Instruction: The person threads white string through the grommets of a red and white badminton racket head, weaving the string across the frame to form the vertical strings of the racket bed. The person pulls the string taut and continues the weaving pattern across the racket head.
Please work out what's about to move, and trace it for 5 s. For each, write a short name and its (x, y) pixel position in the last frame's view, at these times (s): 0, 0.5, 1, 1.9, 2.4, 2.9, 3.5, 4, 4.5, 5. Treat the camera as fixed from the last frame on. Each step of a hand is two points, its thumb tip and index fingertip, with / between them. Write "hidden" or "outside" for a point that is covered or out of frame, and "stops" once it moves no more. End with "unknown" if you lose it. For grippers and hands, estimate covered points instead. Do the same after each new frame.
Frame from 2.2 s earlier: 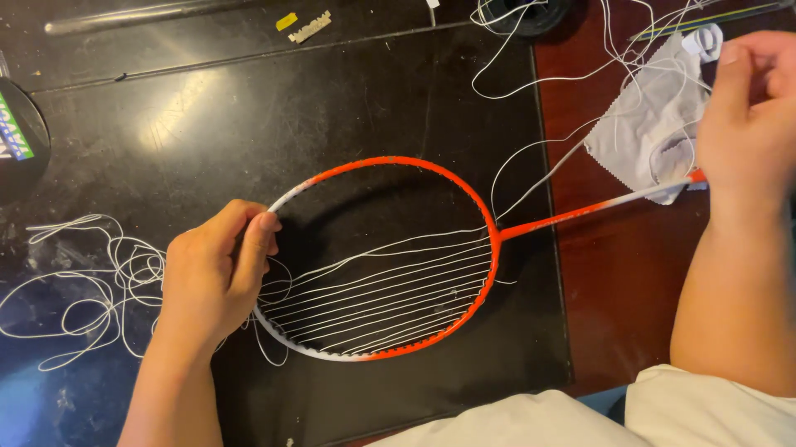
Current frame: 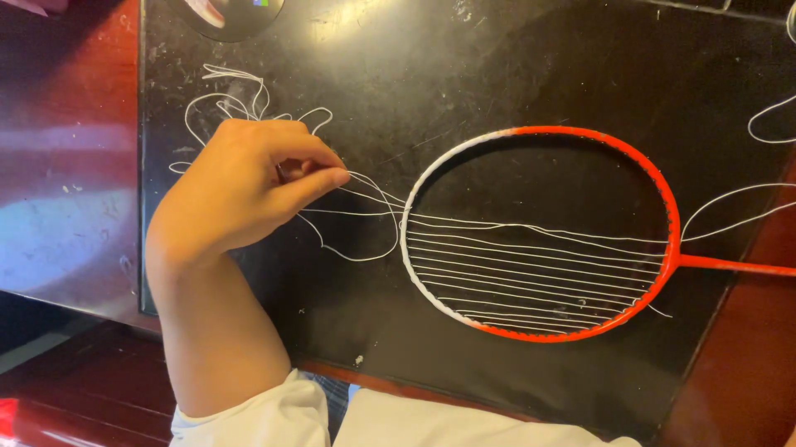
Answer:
red and white badminton racket: (674, 260) (674, 260) (674, 260) (666, 273) (667, 277) (665, 277) (678, 278) stops
white racket string: (498, 225) (532, 227) (689, 223) (662, 255) outside (665, 266) (689, 265) (675, 265) (760, 260) (670, 267)
left hand: (344, 183)/(336, 174) (369, 138)/(380, 114) (451, 165)/(462, 151) (474, 164)/(469, 147) (463, 172)/(463, 146) (466, 171)/(462, 149) (463, 173)/(466, 145) stops

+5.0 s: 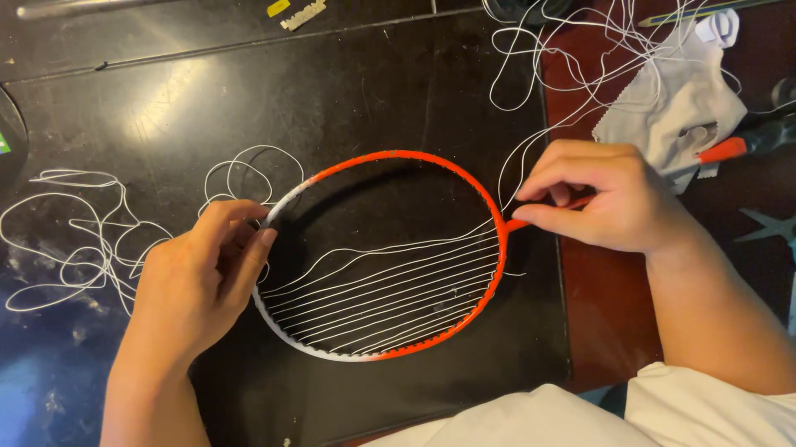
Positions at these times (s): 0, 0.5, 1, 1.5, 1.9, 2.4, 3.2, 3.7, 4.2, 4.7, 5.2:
red and white badminton racket: (502, 227) (487, 236) (491, 233) (498, 234) (497, 235) (499, 234) (497, 233) (498, 229) (502, 228) stops
right hand: (528, 209)/(538, 192) (586, 100)/(582, 94) (567, 161)/(584, 142) (527, 214)/(538, 198) (656, 81)/(653, 91) (684, 101)/(736, 40) (545, 163)/(548, 158) (709, 77)/(703, 84) (519, 216)/(523, 205) (725, 48)/(710, 64) (621, 183)/(639, 177)

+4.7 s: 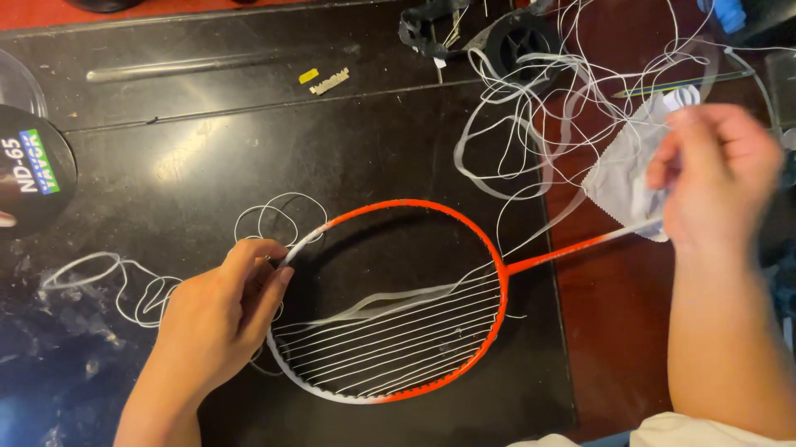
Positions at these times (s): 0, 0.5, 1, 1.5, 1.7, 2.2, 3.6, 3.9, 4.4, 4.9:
right hand: (681, 124)/(671, 136) (603, 234)/(619, 229) (530, 231)/(532, 227) (694, 141)/(691, 104) (661, 193)/(683, 180) (533, 233)/(533, 228) (726, 117)/(722, 121) (619, 189)/(700, 110) (510, 257)/(503, 243) (630, 146)/(633, 146)

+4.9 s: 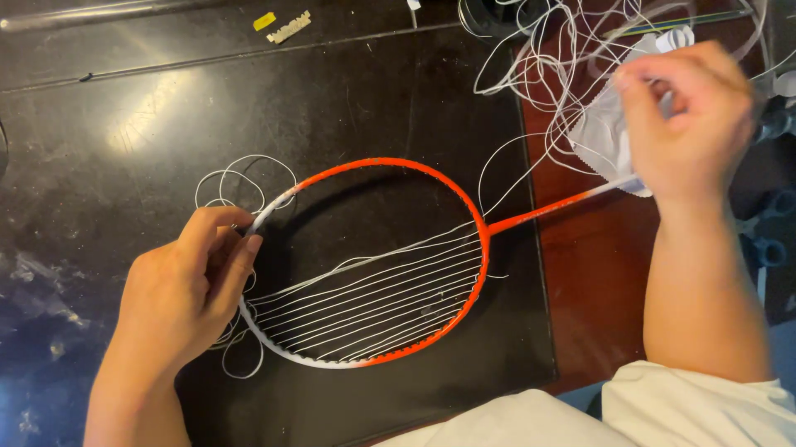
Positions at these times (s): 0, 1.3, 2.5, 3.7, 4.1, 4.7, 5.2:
red and white badminton racket: (484, 231) (483, 231) (481, 237) (470, 239) (474, 236) (483, 237) (484, 237)
right hand: (627, 82)/(630, 81) (492, 204)/(489, 193) (683, 73)/(705, 49) unknown

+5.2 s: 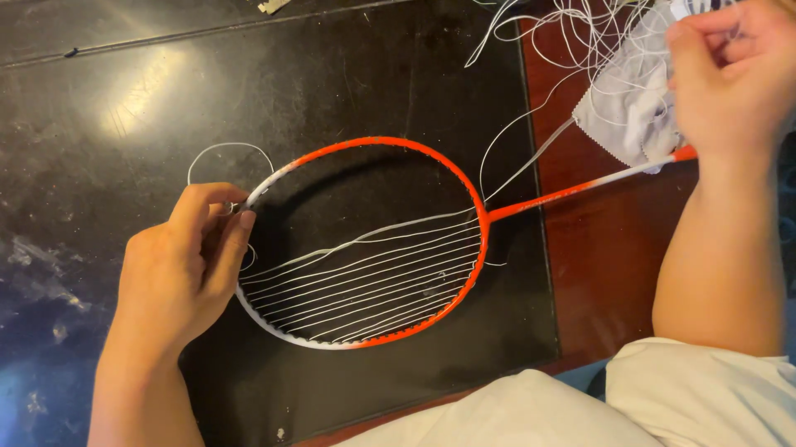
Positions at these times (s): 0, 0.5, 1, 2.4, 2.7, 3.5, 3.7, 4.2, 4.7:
red and white badminton racket: (485, 217) (479, 213) (481, 217) (473, 219) (473, 218) (469, 216) (460, 211) (467, 211) (474, 179)
white racket string: (458, 214) (452, 214) (461, 213) (439, 228) (440, 219) (454, 191) (413, 205) (372, 239) (372, 239)
left hand: (247, 218)/(233, 197) (245, 214)/(233, 194) (244, 220)/(231, 199) (239, 215)/(227, 200) (237, 214)/(225, 200) (235, 213)/(224, 198) (220, 212)/(206, 199) (169, 218)/(175, 200) (173, 279)/(186, 243)
right hand: (691, 48)/(694, 50) (696, 58)/(728, 20) (500, 202)/(494, 186) (489, 195)/(487, 185) (595, 98)/(605, 87) (648, 105)/(717, 12) (548, 160)/(613, 128) (485, 213)/(477, 157) (494, 180)/(518, 91)

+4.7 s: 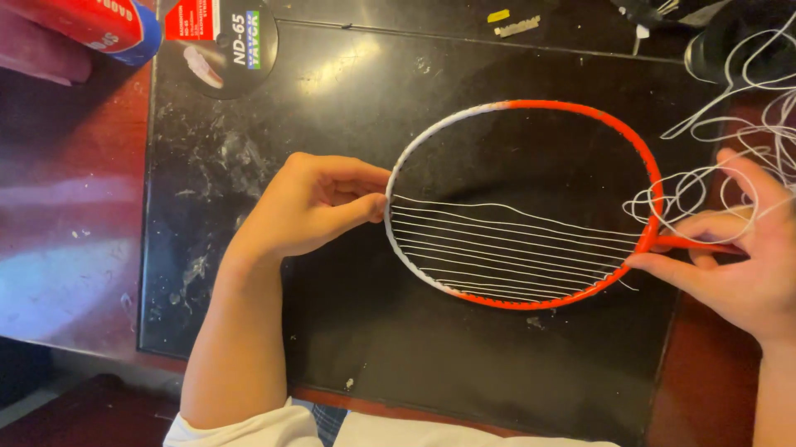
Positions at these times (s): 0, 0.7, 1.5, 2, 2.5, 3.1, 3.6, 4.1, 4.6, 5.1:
red and white badminton racket: (652, 238) (665, 224) (696, 229) (685, 248) (648, 237) (658, 265) (676, 256) (679, 244) (676, 245) (677, 253)
white racket string: (672, 199) (672, 199) (672, 199) (672, 199) (625, 236) (716, 248) (689, 248) (644, 235) (607, 231) (637, 236)
left hand: (381, 208)/(399, 188) (377, 174)/(382, 176) (369, 181)/(375, 164) (380, 192)/(389, 190) (380, 181)/(384, 192) (387, 194)/(357, 213) (345, 172)/(334, 154) (411, 208)/(399, 183) (246, 181)/(238, 175) (405, 213)/(409, 193)
right hand: (647, 260)/(715, 186) (660, 248)/(745, 199) (707, 241)/(747, 191) (692, 261)/(690, 239) (663, 256)/(653, 236) (678, 285)/(657, 273) (673, 264)/(672, 274) (662, 252)/(665, 253) stops

